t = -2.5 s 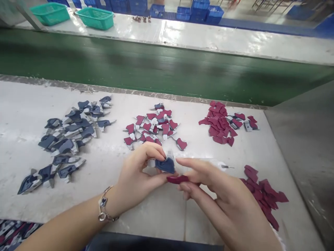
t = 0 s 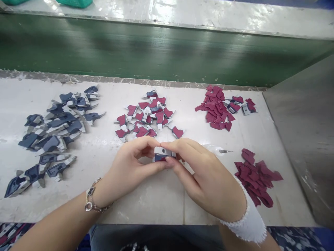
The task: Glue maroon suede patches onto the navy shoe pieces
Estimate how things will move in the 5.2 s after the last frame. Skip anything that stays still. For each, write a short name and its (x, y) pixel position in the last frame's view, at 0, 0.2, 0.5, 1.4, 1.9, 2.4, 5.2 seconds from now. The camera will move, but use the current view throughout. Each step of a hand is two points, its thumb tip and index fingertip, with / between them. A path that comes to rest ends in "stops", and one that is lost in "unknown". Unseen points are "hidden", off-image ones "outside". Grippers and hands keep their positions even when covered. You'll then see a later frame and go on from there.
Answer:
navy and grey shoe piece: (164, 153) (164, 154) (166, 155) (163, 161) (154, 132) (146, 156) (146, 156)
maroon suede patch: (163, 160) (163, 161) (166, 161) (163, 169) (155, 139) hidden hidden
translucent glue bottle: (214, 151) (214, 151) (214, 151) (214, 151) (210, 150) (207, 149) hidden
navy and grey shoe piece: (93, 117) (93, 117) (93, 117) (93, 117) (93, 117) (94, 116) (169, 155)
left hand: (168, 159)/(165, 152) (167, 159)/(163, 155) (167, 159)/(163, 156) (172, 189)/(166, 158) (164, 147)/(155, 132) (105, 110)/(102, 106) (175, 166)/(168, 143)
right hand: (171, 158)/(158, 151) (171, 158)/(159, 157) (170, 160)/(159, 153) (173, 153)/(163, 159) (190, 168)/(179, 148) (194, 150)/(196, 145) unknown

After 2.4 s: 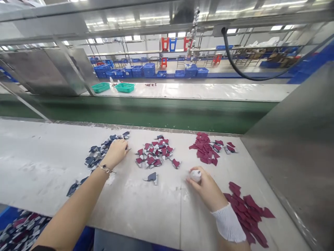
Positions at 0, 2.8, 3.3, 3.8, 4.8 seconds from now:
navy and grey shoe piece: (127, 149) (169, 177) (168, 176) stops
left hand: (135, 145)/(133, 143) (172, 183)/(168, 166) (172, 181)/(167, 165) (170, 178)/(167, 165) (172, 180)/(165, 168)

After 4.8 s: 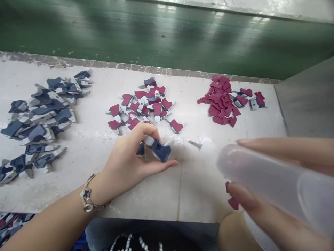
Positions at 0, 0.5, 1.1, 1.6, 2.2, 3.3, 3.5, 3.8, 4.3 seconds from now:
translucent glue bottle: (279, 181) (197, 138) (190, 139) stops
navy and grey shoe piece: (159, 150) (166, 148) (171, 164) (169, 165) (174, 164) (179, 163) (182, 160) (180, 173) (177, 175)
maroon suede patch: hidden hidden (258, 156) (202, 194) (185, 167) (176, 173) (176, 170) (181, 183) (178, 183)
left hand: (171, 160)/(158, 141) (174, 159)/(167, 145) (178, 176)/(172, 161) (180, 174)/(170, 161) (174, 167)/(177, 166) (173, 173)/(174, 163) (177, 174)/(175, 163) (185, 192)/(174, 183) (187, 194)/(182, 180)
right hand: (228, 174)/(247, 142) (190, 145)/(196, 129) (243, 152)/(245, 151) (205, 195)/(195, 186) (191, 162)/(195, 166) (187, 166)/(178, 157) (185, 168)/(178, 157) (184, 181)/(172, 171) (184, 181)/(172, 176)

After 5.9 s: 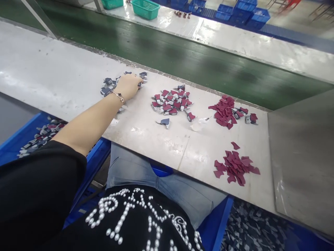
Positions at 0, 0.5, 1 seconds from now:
navy and grey shoe piece: (164, 123) (171, 119) hidden
navy and grey shoe piece: (140, 84) (172, 128) (185, 116)
left hand: (146, 86)/(144, 83) (173, 131)/(175, 131) (186, 121)/(191, 112)

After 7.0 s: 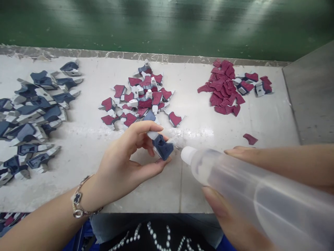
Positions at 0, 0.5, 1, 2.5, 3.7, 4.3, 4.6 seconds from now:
translucent glue bottle: hidden (294, 179) (215, 134) stops
navy and grey shoe piece: (163, 147) (161, 147) (158, 159) (160, 149) (162, 148) (166, 160) (170, 157)
maroon suede patch: hidden hidden hidden (170, 154) (160, 161) (164, 169) (168, 168)
left hand: (164, 160)/(162, 130) (168, 163)/(160, 132) (172, 182)/(159, 154) (163, 154)/(162, 148) (163, 168)/(154, 164) (166, 171)/(169, 152) (172, 178)/(171, 147)

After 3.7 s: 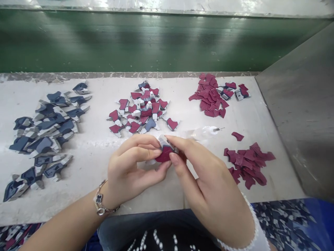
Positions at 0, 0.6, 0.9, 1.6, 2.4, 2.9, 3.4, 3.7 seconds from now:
translucent glue bottle: (207, 132) (207, 132) (207, 132) (207, 132) (207, 132) (204, 134) (244, 121) (256, 144)
navy and grey shoe piece: (165, 145) (169, 152) (171, 151) (166, 155) (155, 139) hidden hidden hidden
maroon suede patch: (164, 155) (168, 159) (170, 160) (168, 163) (155, 144) hidden hidden hidden
navy and grey shoe piece: (79, 100) (79, 100) (79, 100) (79, 100) (79, 100) (79, 97) (137, 109) (159, 137)
left hand: (167, 162)/(160, 156) (170, 163)/(170, 145) (174, 169)/(171, 143) (173, 174)/(164, 150) (160, 152)/(155, 134) (87, 93)/(81, 86) (133, 99)/(138, 92) (167, 155)/(157, 118)
right hand: (174, 156)/(163, 138) (180, 161)/(165, 140) (181, 157)/(172, 154) (175, 160)/(166, 157) (169, 166)/(169, 153) (197, 126)/(198, 123) (249, 132)/(220, 104) (221, 148)/(206, 127)

